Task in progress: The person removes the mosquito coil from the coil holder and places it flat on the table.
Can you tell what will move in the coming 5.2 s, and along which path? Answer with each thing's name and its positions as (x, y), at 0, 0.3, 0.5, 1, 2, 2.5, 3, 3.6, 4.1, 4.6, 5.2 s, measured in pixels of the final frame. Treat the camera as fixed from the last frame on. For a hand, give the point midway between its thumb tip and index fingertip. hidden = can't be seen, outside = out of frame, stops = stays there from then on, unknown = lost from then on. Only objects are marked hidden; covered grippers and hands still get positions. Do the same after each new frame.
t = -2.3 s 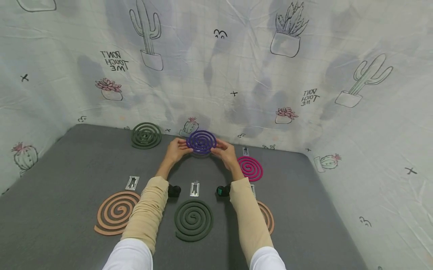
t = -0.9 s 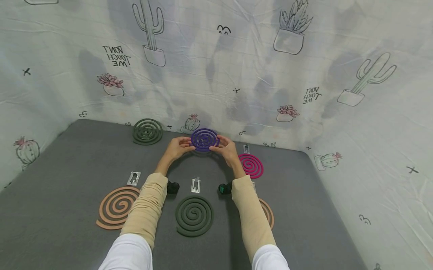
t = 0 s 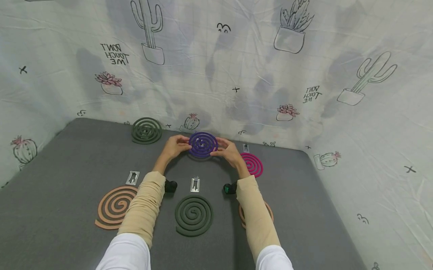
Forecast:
purple mosquito coil: (203, 144) (202, 144) (203, 145) (203, 146) (204, 150) (204, 149) (203, 150) (202, 153) (202, 154) stops
left hand: (187, 144) (188, 143) (188, 143) (188, 144) (188, 151) (189, 150) (188, 151) (189, 153) (188, 154) stops
right hand: (211, 146) (211, 146) (211, 147) (211, 149) (212, 152) (212, 152) (212, 153) (211, 155) (210, 156) stops

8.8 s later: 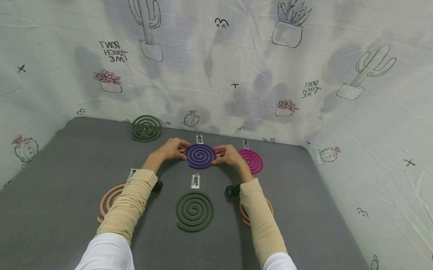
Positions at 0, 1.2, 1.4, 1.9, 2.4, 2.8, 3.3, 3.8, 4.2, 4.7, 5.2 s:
left hand: (185, 152) (121, 128) (120, 129) (120, 134) (123, 131) (128, 130) (128, 131) (129, 131) (129, 131) (129, 130) (130, 137)
right hand: (211, 156) (186, 141) (174, 137) (162, 135) (158, 134) (158, 133) (157, 133) (155, 131) (155, 131) (156, 132) (158, 134)

